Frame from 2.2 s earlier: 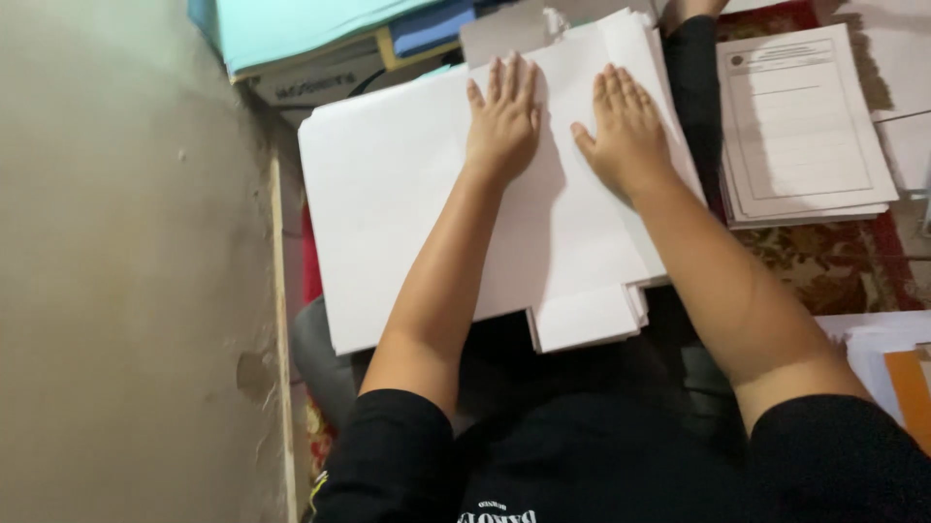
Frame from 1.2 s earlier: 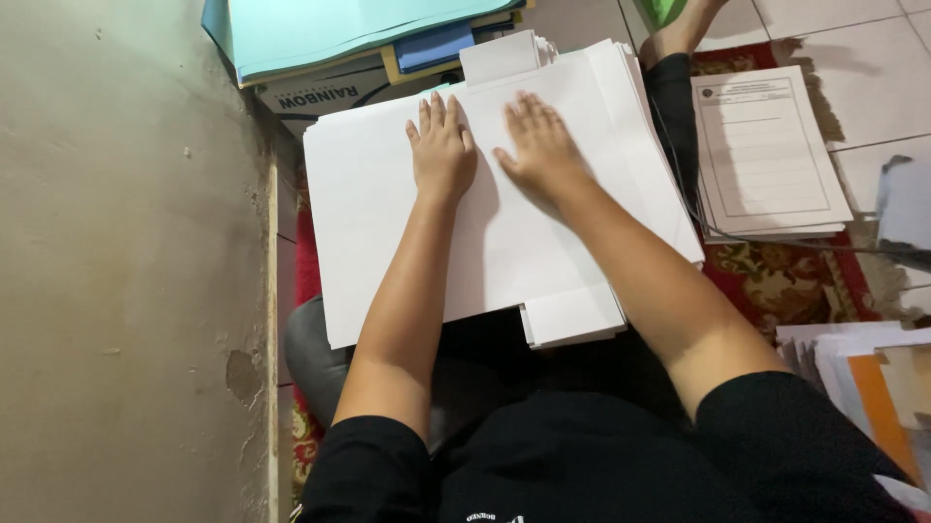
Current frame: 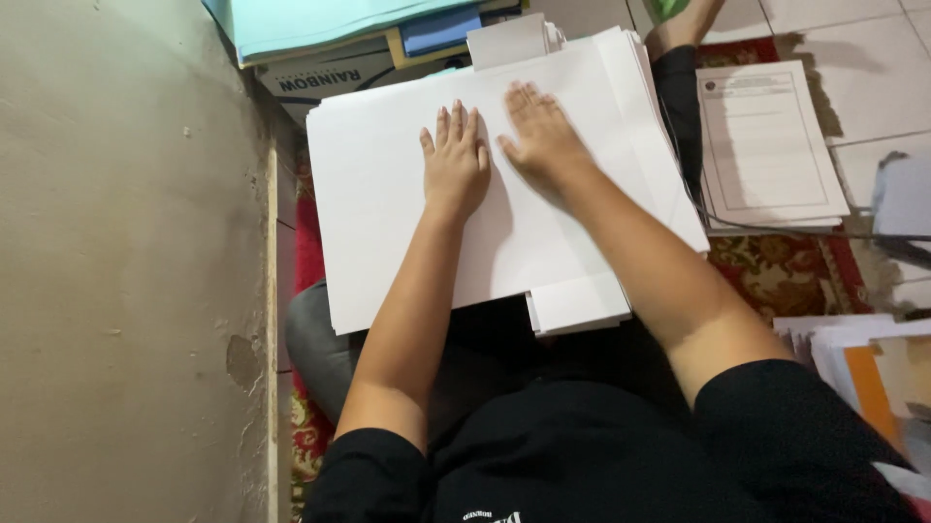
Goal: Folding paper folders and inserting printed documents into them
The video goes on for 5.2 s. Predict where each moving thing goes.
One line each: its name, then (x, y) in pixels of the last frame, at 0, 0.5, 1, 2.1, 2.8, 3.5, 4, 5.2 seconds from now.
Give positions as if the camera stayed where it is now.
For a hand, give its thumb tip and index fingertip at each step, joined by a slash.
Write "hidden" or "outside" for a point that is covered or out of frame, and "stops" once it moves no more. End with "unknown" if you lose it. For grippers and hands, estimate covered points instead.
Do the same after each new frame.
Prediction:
left hand: (482, 146)/(473, 108) (465, 140)/(452, 105) (468, 139)/(453, 105) (466, 137)/(462, 106) (473, 138)/(462, 105) (463, 154)/(462, 126) (505, 203)/(485, 165) (486, 176)/(477, 138)
right hand: (501, 134)/(511, 86) (562, 82)/(578, 44) (603, 198)/(628, 155) (589, 120)/(615, 77) (547, 99)/(569, 51) (580, 113)/(609, 74) (581, 118)/(612, 76) (547, 254)/(559, 203)

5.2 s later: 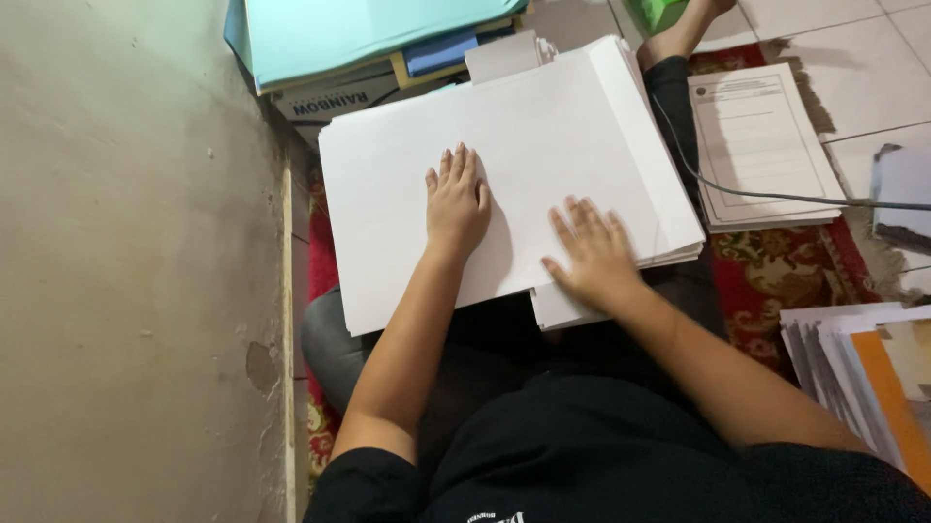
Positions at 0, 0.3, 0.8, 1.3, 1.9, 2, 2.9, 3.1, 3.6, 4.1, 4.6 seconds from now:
left hand: (483, 188)/(473, 153) (480, 186)/(468, 153) (477, 184)/(467, 150) (477, 188)/(464, 156) (468, 191)/(456, 154) (467, 188)/(455, 153) (493, 138)/(478, 108) (481, 108)/(459, 84) (482, 178)/(462, 147) (523, 168)/(483, 139) (505, 151)/(477, 122)
right hand: (543, 259)/(552, 210) (568, 169)/(592, 125) (546, 118)/(558, 77) (499, 222)/(490, 174) (483, 108)/(498, 64) (510, 103)/(533, 59) (575, 170)/(596, 132) stops

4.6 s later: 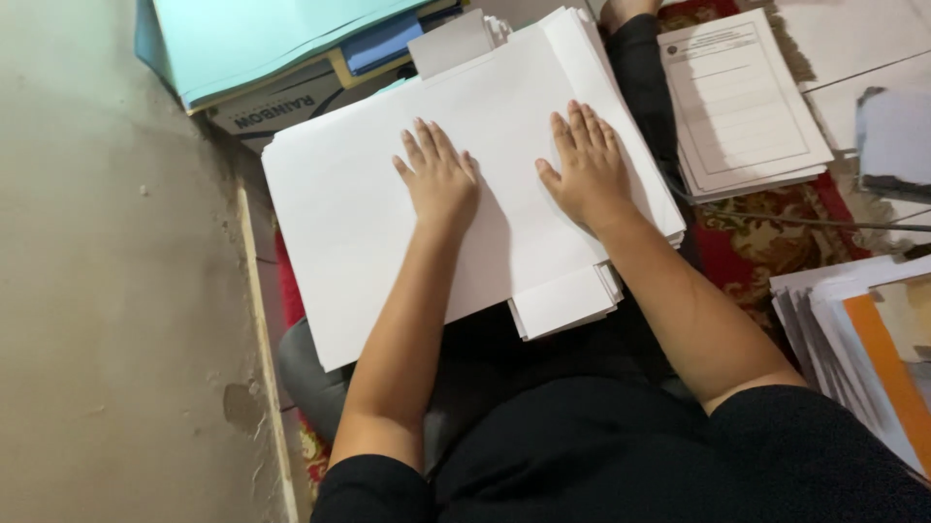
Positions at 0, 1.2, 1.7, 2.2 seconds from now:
printed white form sheet: (743, 103) (743, 103) (744, 129) (746, 107)
left hand: (466, 158)/(432, 128) (508, 169)/(498, 133) (510, 167)/(506, 132) (508, 174)/(504, 141)
right hand: (538, 167)/(556, 120) (715, 196)/(712, 185) (688, 183)/(714, 174) (735, 173)/(731, 173)

